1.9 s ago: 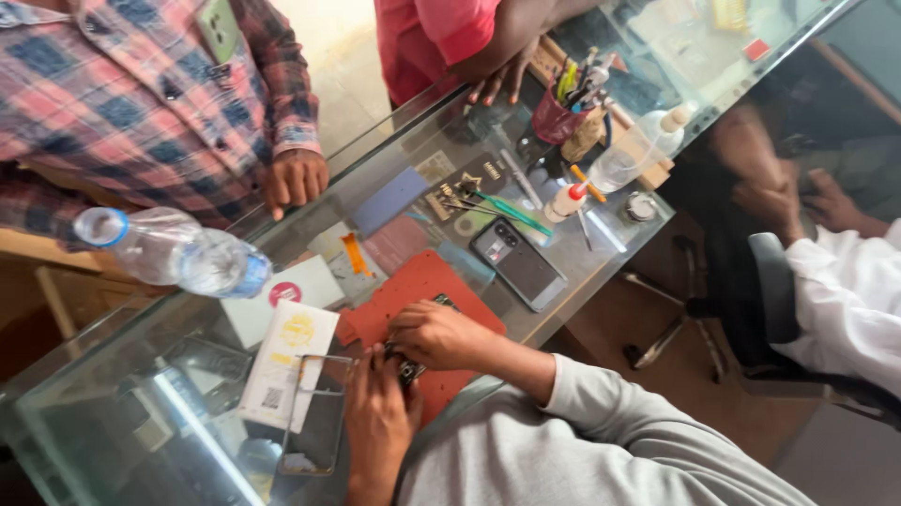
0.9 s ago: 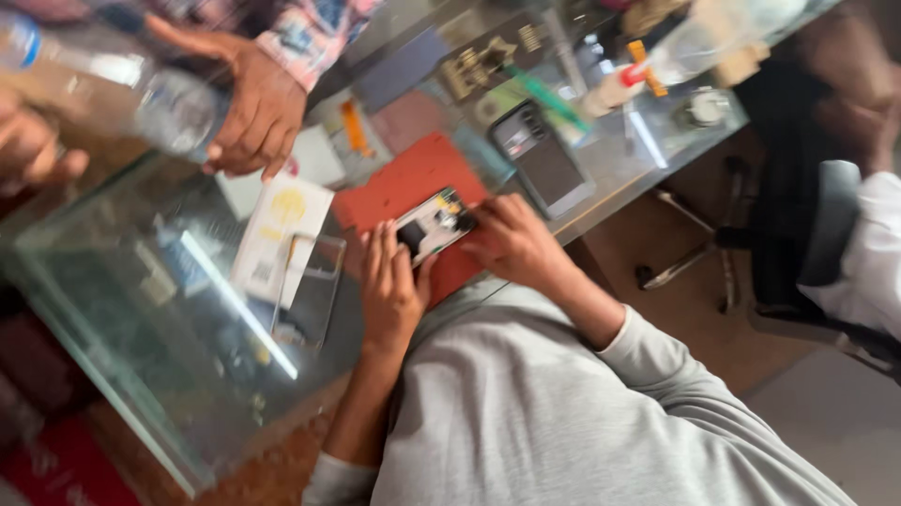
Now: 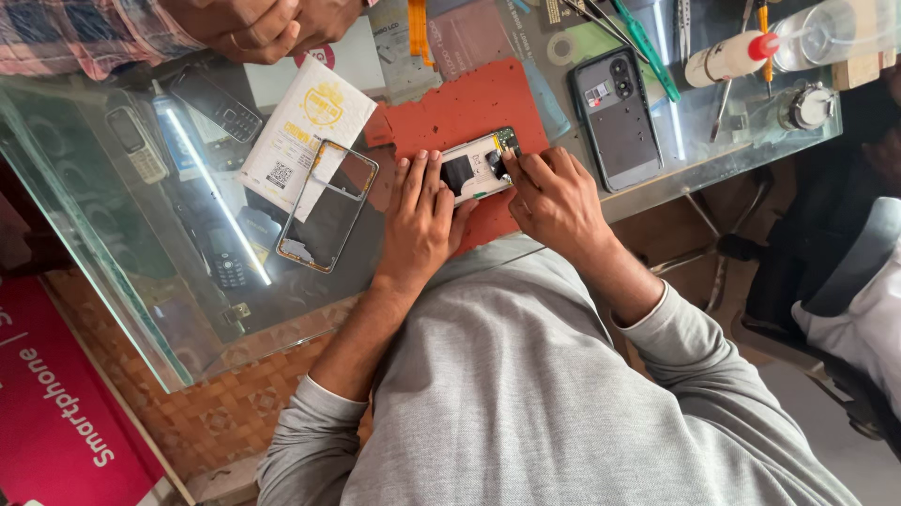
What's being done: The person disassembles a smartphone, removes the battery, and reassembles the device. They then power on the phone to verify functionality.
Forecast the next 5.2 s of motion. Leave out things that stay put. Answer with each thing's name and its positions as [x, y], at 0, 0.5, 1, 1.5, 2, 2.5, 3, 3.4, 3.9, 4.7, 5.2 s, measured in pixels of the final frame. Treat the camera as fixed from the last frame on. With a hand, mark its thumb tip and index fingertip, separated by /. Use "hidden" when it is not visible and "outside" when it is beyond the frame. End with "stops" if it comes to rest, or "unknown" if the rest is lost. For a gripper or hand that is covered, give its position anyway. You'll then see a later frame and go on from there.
opened smartphone body: [470, 169] [470, 171] [468, 174] [474, 173] [475, 171] [472, 172] [457, 183] [442, 193] stops
silver phone midframe: [327, 205] [327, 205] [327, 205] [327, 205] [327, 205] [327, 205] [327, 205] [343, 202] [428, 195] [469, 177] [471, 183]
left hand: [475, 199]/[442, 192] [474, 203]/[445, 195] [475, 206]/[443, 195] [478, 206]/[444, 196] [479, 207]/[444, 197] [475, 207]/[443, 199] [463, 229]/[431, 187] [355, 245]/[277, 205] [445, 257]/[390, 193] [433, 249]/[371, 180] [436, 236]/[404, 184]
right hand: [518, 192]/[506, 153] [531, 185]/[518, 154] [523, 190]/[513, 157] [528, 195]/[517, 160] [532, 199]/[518, 164] [528, 195]/[517, 160] [528, 193]/[514, 164] [554, 173]/[540, 152] [444, 277]/[438, 193] [508, 205]/[497, 114] [505, 214]/[494, 118]

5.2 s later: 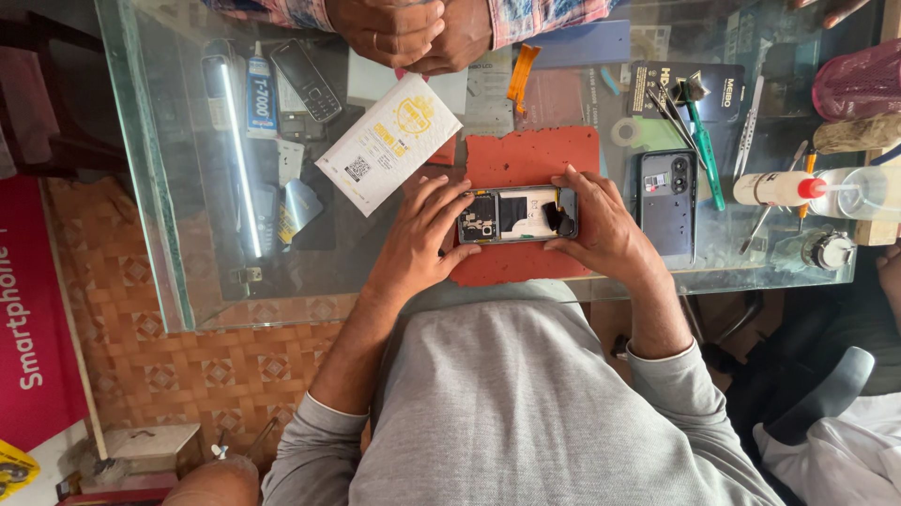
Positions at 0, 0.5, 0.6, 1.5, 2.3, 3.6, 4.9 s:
opened smartphone body: [518, 215] [517, 218] [519, 222] [525, 215] [519, 206] [513, 214] [558, 216]
silver phone midframe: [518, 215] [515, 217] [516, 219] [516, 212] [513, 200] [508, 206] [547, 211]
left hand: [478, 252]/[468, 196] [478, 251]/[475, 192] [479, 253]/[476, 195] [485, 251]/[478, 193] [463, 232]/[472, 179] [491, 213]/[499, 197] [541, 222]/[529, 217]
right hand: [546, 251]/[568, 164] [565, 249]/[571, 183] [565, 251]/[570, 186] [564, 247]/[568, 180] [543, 236]/[537, 196] [537, 215]/[539, 203] [575, 219]/[582, 205]

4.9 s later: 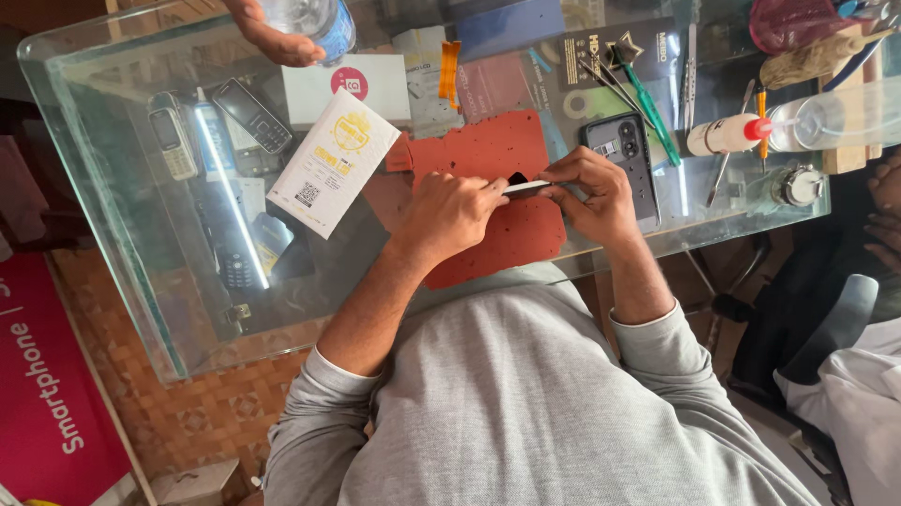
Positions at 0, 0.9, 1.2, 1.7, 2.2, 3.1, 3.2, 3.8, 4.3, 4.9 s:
opened smartphone body: [510, 190] [524, 200] [492, 212] [483, 219] [499, 226] [491, 228] [492, 227] [482, 200] [446, 182] [454, 197]
silver phone midframe: [512, 187] [525, 196] [491, 210] [481, 218] [496, 225] [487, 228] [488, 227] [478, 202] [445, 182] [453, 172]
left hand: [505, 199]/[493, 196] [510, 213]/[509, 195] [485, 238]/[473, 200] [484, 226]/[482, 210] [479, 230]/[473, 221] [484, 228]/[473, 238] [488, 231]/[476, 229] [481, 215]/[406, 157] [480, 213]/[398, 129] [471, 226]/[403, 132]
right hand: [541, 190]/[544, 174] [539, 214]/[545, 183] [510, 223]/[517, 202] [502, 224]/[507, 210] [491, 237]/[501, 214] [491, 232]/[495, 222] [492, 230]/[497, 217] [535, 221]/[529, 211] [518, 242]/[496, 221] [528, 218]/[518, 204]

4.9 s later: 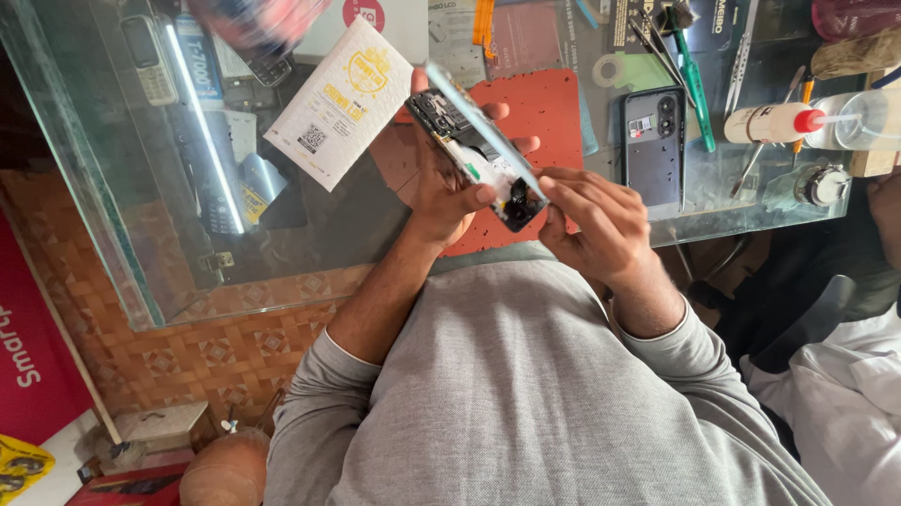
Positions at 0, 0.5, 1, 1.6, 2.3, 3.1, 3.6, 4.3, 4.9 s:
opened smartphone body: [476, 159] [471, 151] [463, 143] [470, 151] [456, 159] [455, 164] [439, 160] [452, 156] [488, 155]
silver phone midframe: [486, 132] [615, 70] [530, 93] [530, 93] [530, 93] [534, 101] [543, 103] [572, 99] [488, 158]
left hand: [493, 194]/[423, 77] [481, 166]/[455, 66] [495, 167]/[452, 67] [497, 161]/[461, 89] [478, 167]/[475, 122] [386, 140]/[461, 110] [366, 142]/[437, 97] [386, 133]/[466, 98] [414, 129]/[496, 95]
right hand: [557, 191]/[551, 175] [672, 102]/[686, 68] [593, 180]/[595, 173] [513, 246]/[508, 236] [641, 103]/[735, 32] [540, 157]/[584, 117] [605, 144]/[603, 128] [597, 195]/[602, 176] [500, 241]/[550, 167]

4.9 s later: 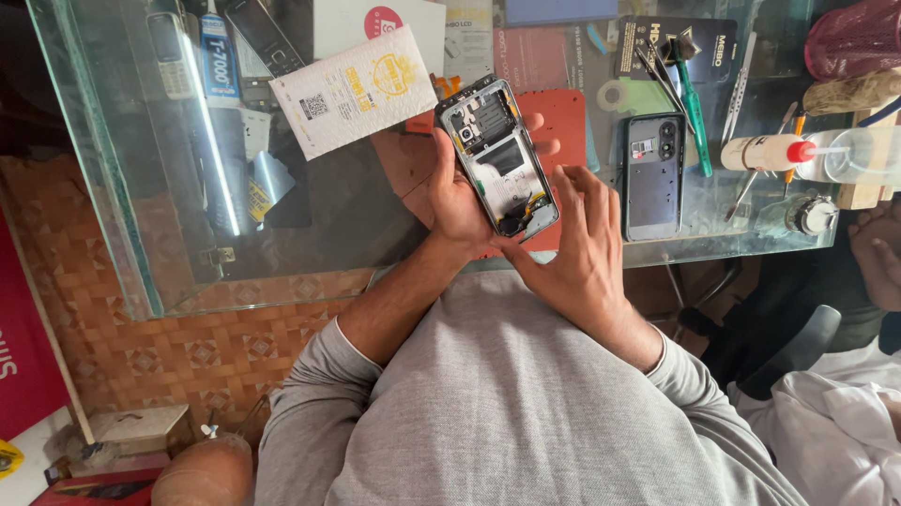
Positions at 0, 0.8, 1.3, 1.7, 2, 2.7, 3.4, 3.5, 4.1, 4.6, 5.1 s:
opened smartphone body: [497, 160] [501, 158] [533, 241] [535, 263] [566, 273] [528, 230] [532, 175] [529, 180] [528, 184] [540, 185] [526, 183]
silver phone midframe: [500, 160] [501, 158] [535, 237] [536, 259] [566, 269] [529, 229] [533, 167] [531, 172] [530, 179] [543, 181] [530, 181]
left hand: [430, 130]/[509, 106] [438, 138]/[516, 110] [497, 227]/[560, 233] [504, 261]/[562, 263] [542, 287]/[564, 289] [487, 204]/[559, 221] [483, 164]/[486, 132] [490, 171]/[496, 152] [517, 187]/[525, 169] [525, 187]/[532, 174] [541, 187]/[550, 184]
right hand: [504, 243]/[558, 172] [498, 237]/[551, 170] [587, 213]/[582, 204] [580, 235]/[583, 227] [546, 280]/[551, 260] [564, 243]/[609, 134] [573, 184]/[567, 167] [569, 185]/[562, 172] [540, 188]/[544, 176] [574, 198]/[580, 181] [577, 193]/[587, 182]

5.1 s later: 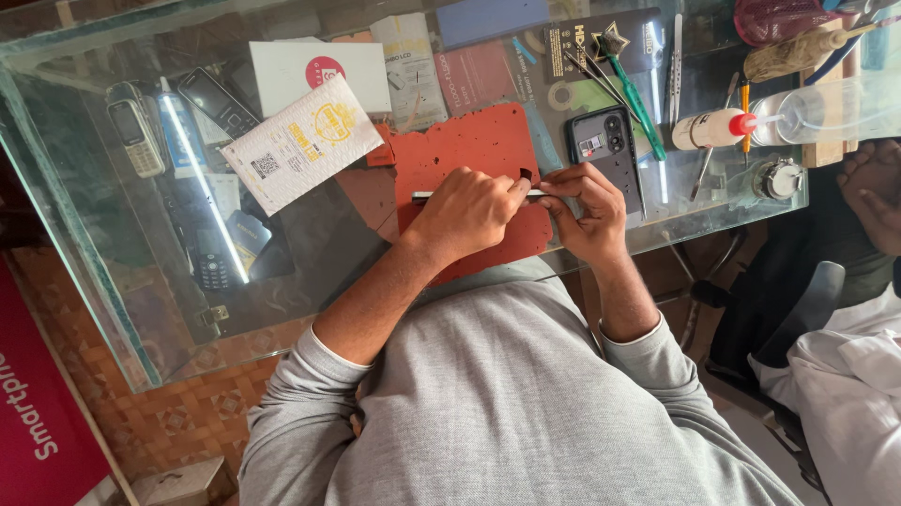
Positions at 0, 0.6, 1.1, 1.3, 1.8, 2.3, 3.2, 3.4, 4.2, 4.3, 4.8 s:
opened smartphone body: [486, 195] [482, 205] [478, 207] [475, 208] [480, 203] [479, 214] [470, 200] [467, 198] [483, 196] [486, 194] [501, 197]
silver phone midframe: [486, 194] [482, 205] [478, 206] [475, 207] [480, 203] [479, 214] [470, 200] [466, 192] [483, 194] [486, 193] [501, 197]
left hand: [501, 196]/[511, 191] [489, 215]/[509, 194] [472, 218]/[467, 191] [470, 214]/[468, 198] [470, 219]/[462, 196] [469, 217]/[466, 210] [460, 206]/[455, 194] [427, 199]/[424, 181] [458, 202]/[460, 182] [466, 203]/[474, 182] [492, 204]/[499, 180]
right hand: [537, 196]/[543, 184] [531, 210]/[536, 193] [497, 219]/[505, 198] [500, 218]/[503, 198] [505, 208]/[514, 193] [481, 218]/[487, 207] [487, 230]/[499, 172] [486, 206]/[494, 184] [503, 204]/[507, 189] [506, 203]/[509, 190] [529, 207]/[532, 178]

